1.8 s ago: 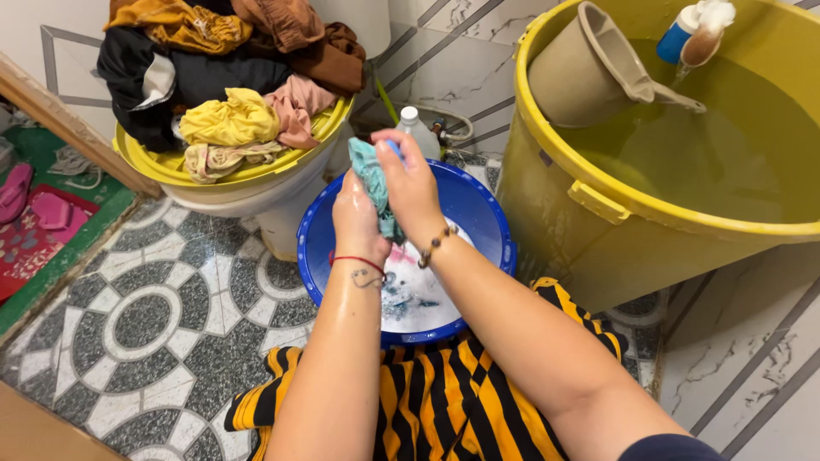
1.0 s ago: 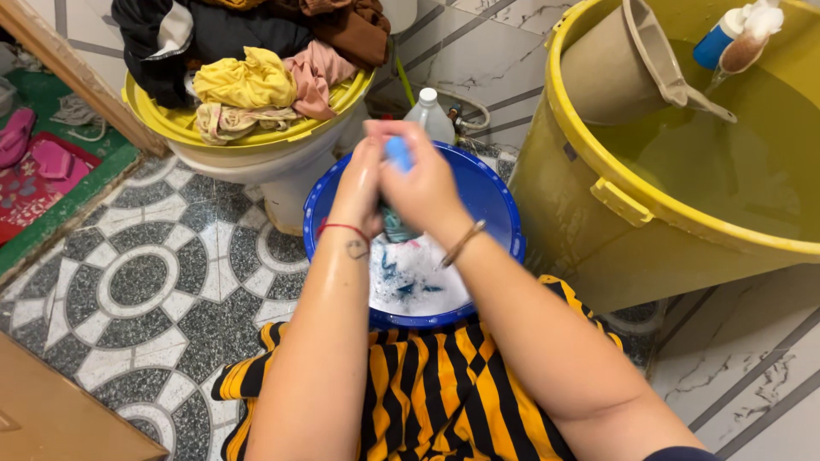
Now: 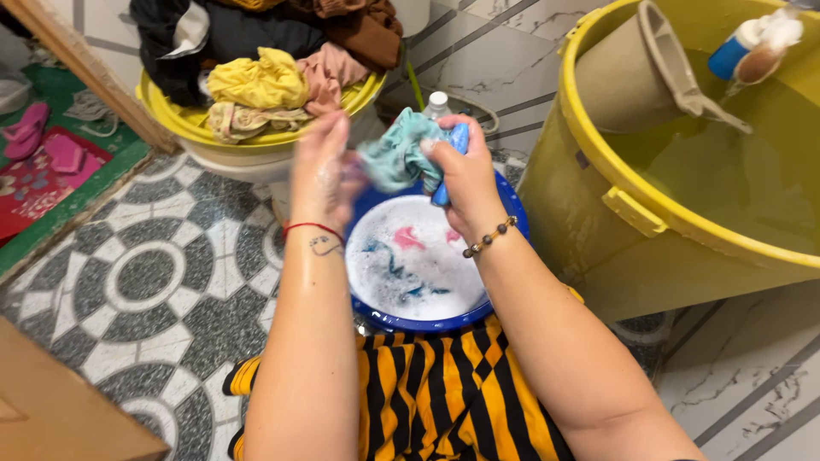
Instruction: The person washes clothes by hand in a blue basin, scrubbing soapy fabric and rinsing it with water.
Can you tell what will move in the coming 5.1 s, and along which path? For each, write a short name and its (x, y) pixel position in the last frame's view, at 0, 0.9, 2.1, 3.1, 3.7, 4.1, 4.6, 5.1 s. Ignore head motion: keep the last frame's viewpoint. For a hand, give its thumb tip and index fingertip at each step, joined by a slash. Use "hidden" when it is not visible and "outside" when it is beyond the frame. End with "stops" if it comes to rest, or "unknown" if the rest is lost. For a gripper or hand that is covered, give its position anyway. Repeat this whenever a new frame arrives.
teal cloth garment: (402, 149) (369, 166) (345, 214) (418, 276) (411, 203) (414, 202) (418, 201) (410, 237)
blue soap bar: (451, 160) (397, 176) (356, 87) stops
left hand: (344, 125)/(341, 119) (370, 150)/(386, 143) (341, 130)/(345, 152) (378, 143)/(401, 162) (393, 150)/(389, 143) (367, 140)/(399, 146) (407, 149)/(403, 163) (388, 146)/(406, 151)
right hand: (429, 146)/(441, 127) (382, 183)/(391, 165) (354, 108)/(349, 123) (401, 166)/(406, 177) (444, 183)/(441, 179) (395, 146)/(401, 164) (424, 160)/(423, 156) (387, 174)/(403, 177)

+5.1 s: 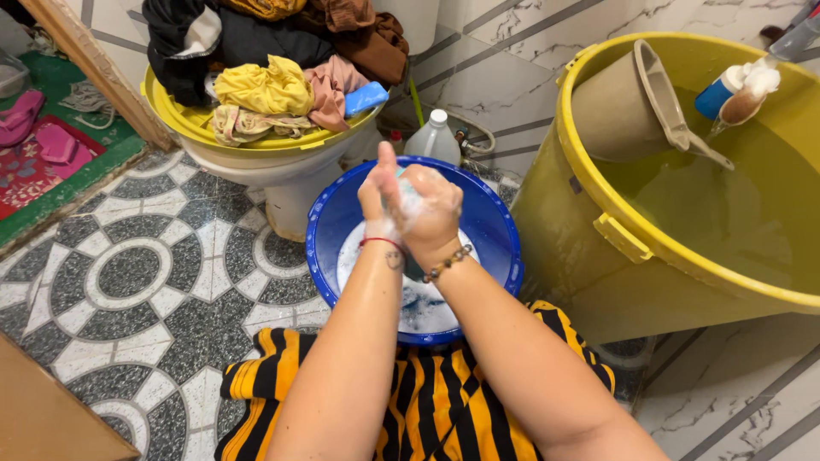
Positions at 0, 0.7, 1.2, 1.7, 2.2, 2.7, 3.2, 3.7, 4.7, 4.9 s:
teal cloth garment: (410, 237) (434, 198) (401, 177) (423, 244) (426, 227) (395, 182) (412, 161) (407, 163) hidden hidden
left hand: (394, 146)/(411, 153) (408, 143)/(423, 167) (334, 96)/(341, 97) (395, 143)/(421, 150) (395, 142)/(417, 170) (368, 120)/(361, 115) (386, 143)/(407, 166) (391, 142)/(411, 158) (386, 147)/(407, 158) (388, 142)/(409, 165)
right hand: (393, 174)/(408, 178) (439, 123)/(434, 150) (436, 179)/(436, 173) (416, 133)/(422, 156) (416, 131)/(413, 153) (421, 195)/(410, 178) (405, 135)/(403, 158) (412, 142)/(415, 159) (397, 157)/(406, 178) (404, 156)/(410, 171)

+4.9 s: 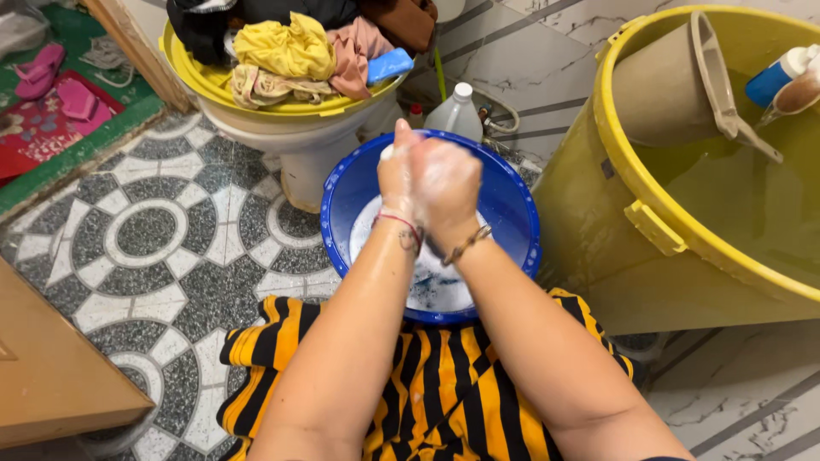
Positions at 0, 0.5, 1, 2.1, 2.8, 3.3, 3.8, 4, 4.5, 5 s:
teal cloth garment: hidden (447, 240) (427, 135) hidden hidden hidden (442, 217) (441, 185) (426, 215) (451, 198)
left hand: (409, 118)/(429, 143) (409, 120)/(438, 142) (377, 122)/(353, 85) (398, 124)/(422, 128) (402, 122)/(425, 126) (408, 121)/(433, 130) (477, 159)/(458, 173) (447, 121)/(432, 139) (405, 110)/(428, 130) (470, 175)/(462, 173)
right hand: (427, 133)/(431, 149) (441, 106)/(445, 129) (500, 114)/(506, 112) (428, 121)/(433, 143) (430, 124)/(432, 131) (422, 134)/(426, 148) (467, 98)/(459, 119) (452, 149)/(457, 136) (448, 127)/(436, 141) (486, 111)/(474, 121)

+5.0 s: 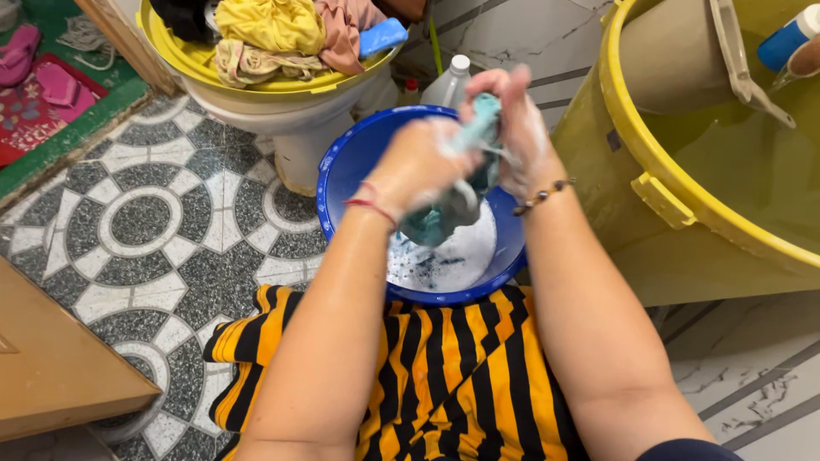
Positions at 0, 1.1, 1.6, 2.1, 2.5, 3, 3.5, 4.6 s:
teal cloth garment: (455, 186) (414, 148) (428, 180) (456, 175) (413, 115) (437, 152) (458, 186) (440, 158)
left hand: (474, 161)/(465, 160) (416, 110)/(440, 110) (421, 104)/(443, 110) (478, 122)/(482, 140) (353, 69)/(307, 23) (420, 113)/(443, 117) (450, 91)/(458, 120) (425, 80)/(444, 98)
right hand: (490, 94)/(477, 105) (429, 93)/(432, 118) (421, 120)/(427, 131) (482, 65)/(470, 89) (476, 121)/(471, 88) (425, 112)/(426, 132) (471, 75)/(467, 110) (464, 89)/(468, 106)

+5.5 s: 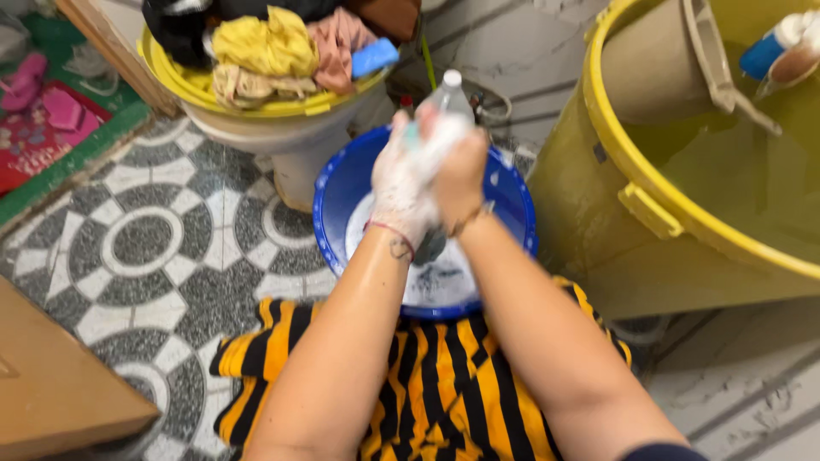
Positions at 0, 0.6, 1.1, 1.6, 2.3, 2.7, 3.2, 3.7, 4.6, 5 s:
teal cloth garment: (428, 241) (417, 195) (439, 246) (404, 167) (392, 149) (431, 210) (443, 206) (427, 176) (442, 208) (445, 153)
left hand: (407, 110)/(439, 112) (421, 114)/(418, 127) (409, 124)/(429, 119) (362, 90)/(384, 112) (382, 120)/(412, 142) (401, 114)/(417, 106) (416, 125)/(435, 118) (412, 95)/(410, 100) (481, 160)/(461, 172) (378, 112)/(380, 89)
right hand: (417, 117)/(419, 136) (437, 122)/(422, 129) (381, 151)/(397, 150) (410, 118)/(409, 113) (386, 169)/(390, 174) (440, 110)/(436, 128) (439, 86)/(443, 115) (435, 158)/(435, 152) (453, 102)/(455, 119) (466, 111)/(475, 94)

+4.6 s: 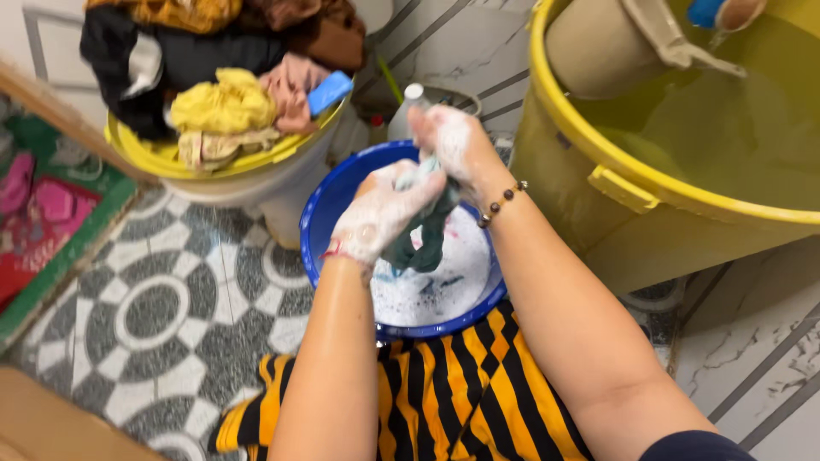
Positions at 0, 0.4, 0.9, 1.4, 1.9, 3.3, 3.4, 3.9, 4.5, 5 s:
teal cloth garment: (423, 228) (412, 175) (410, 230) (409, 205) (380, 192) (399, 227) (411, 252) (419, 204) (417, 215) hidden
left hand: (446, 176)/(431, 190) (334, 153)/(332, 129) (351, 129)/(378, 144) (410, 157)/(419, 163) (348, 135)/(332, 136) (352, 136)/(368, 143) (358, 137)/(386, 152) (416, 161)/(413, 180) (370, 153)/(383, 148) (355, 155)/(376, 153)
right hand: (411, 121)/(418, 136) (422, 129)/(427, 110) (376, 161)/(386, 162) (409, 128)/(409, 133) (400, 179)/(390, 160) (371, 151)/(375, 157) (368, 152)/(376, 164) (408, 124)/(412, 134) (365, 143)/(366, 140) (388, 131)/(388, 142)

